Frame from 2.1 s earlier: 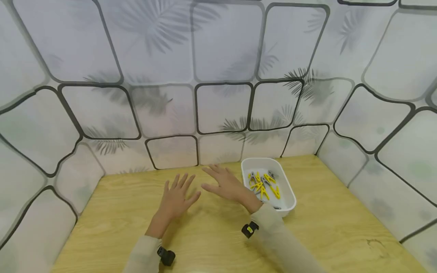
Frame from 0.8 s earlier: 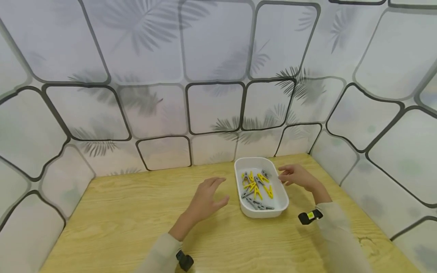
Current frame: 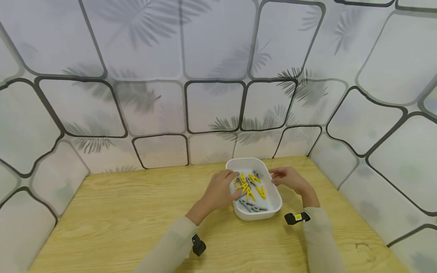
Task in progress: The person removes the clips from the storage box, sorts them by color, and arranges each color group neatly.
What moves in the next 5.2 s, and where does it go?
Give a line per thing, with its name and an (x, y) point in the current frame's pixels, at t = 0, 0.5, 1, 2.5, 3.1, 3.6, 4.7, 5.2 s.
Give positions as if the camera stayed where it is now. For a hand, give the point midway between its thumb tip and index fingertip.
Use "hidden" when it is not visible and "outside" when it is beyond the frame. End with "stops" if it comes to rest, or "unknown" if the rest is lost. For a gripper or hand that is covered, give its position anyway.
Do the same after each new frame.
gray clothespin: (238, 179) (238, 179) hidden hidden (235, 174) (231, 166) (166, 174) (157, 179)
left hand: (240, 182) (237, 175) (236, 181) (237, 180) (238, 174) (227, 166) (164, 177) (156, 183)

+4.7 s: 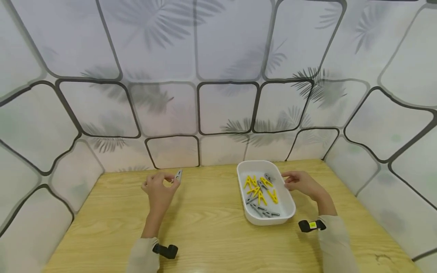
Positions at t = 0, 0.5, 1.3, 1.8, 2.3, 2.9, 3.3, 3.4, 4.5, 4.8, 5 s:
gray clothespin: (178, 175) (169, 180) (164, 185) (163, 188) stops
left hand: (175, 178) (167, 183) (161, 186) (161, 191) (161, 188) (168, 182) (192, 178) (201, 177) (253, 188) (251, 192) (250, 193)

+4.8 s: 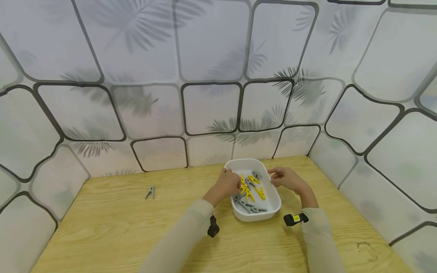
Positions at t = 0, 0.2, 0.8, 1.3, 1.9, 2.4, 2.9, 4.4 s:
gray clothespin: (238, 197) (238, 197) (238, 197) (237, 190) (234, 181) (220, 181) (178, 176) (159, 189)
left hand: (239, 190) (238, 191) (239, 191) (240, 192) (233, 181) (216, 179) (176, 176) (156, 191)

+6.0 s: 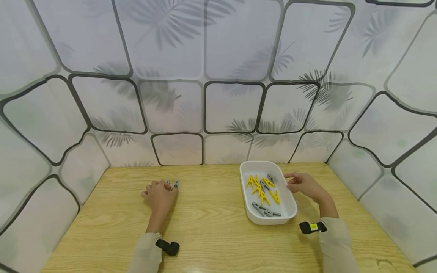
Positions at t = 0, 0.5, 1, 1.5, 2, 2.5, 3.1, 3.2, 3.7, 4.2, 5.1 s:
gray clothespin: (257, 207) (257, 207) (257, 207) (257, 207) (257, 207) (257, 207) (257, 207) (257, 207) hidden hidden (253, 184)
left hand: (171, 189) (172, 189) (174, 184) (195, 172) (248, 181) (266, 200) (266, 204) (265, 205) (266, 208) (266, 204) (252, 183)

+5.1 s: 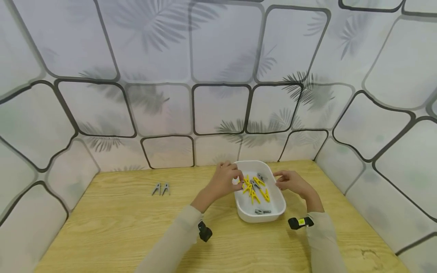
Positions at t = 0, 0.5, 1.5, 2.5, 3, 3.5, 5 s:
gray clothespin: (242, 184) (230, 175) (180, 179) (175, 188) stops
left hand: (242, 182) (230, 175) (181, 177) (173, 185) (173, 188) (173, 190) (178, 182)

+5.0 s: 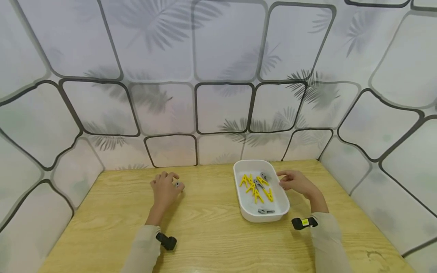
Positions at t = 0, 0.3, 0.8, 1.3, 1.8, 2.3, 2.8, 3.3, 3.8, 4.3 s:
left hand: (181, 181) (192, 176) (223, 167) (252, 174) (257, 182) (256, 188) (255, 188) (253, 187) (254, 184) (256, 180)

